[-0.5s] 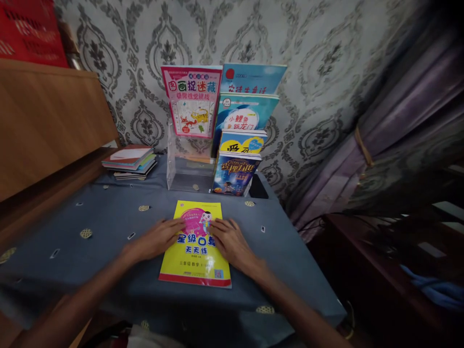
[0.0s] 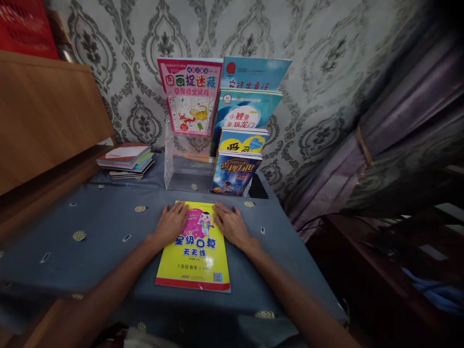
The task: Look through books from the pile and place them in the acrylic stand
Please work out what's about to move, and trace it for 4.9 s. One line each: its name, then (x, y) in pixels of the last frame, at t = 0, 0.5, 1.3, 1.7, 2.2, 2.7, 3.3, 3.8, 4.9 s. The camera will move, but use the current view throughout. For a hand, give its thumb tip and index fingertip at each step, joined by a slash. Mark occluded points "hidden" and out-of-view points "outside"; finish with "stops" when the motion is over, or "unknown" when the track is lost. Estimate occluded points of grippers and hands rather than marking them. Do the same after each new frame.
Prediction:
left hand: (186, 216)/(189, 207) (187, 214)/(191, 210) (208, 242)/(228, 240) (213, 291)/(233, 287) (224, 292)/(224, 285) (221, 291)/(226, 285) (224, 292)/(227, 288) (226, 294)/(231, 287) (226, 294)/(231, 285)

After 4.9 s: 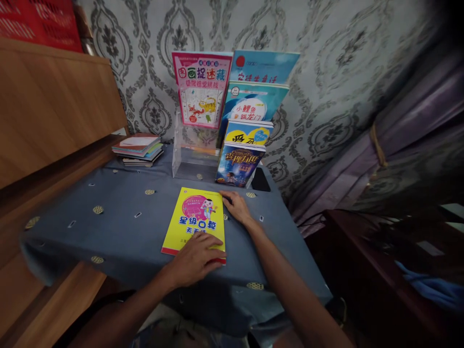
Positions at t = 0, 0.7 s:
left hand: (222, 264)/(228, 259) (215, 204)/(219, 198)

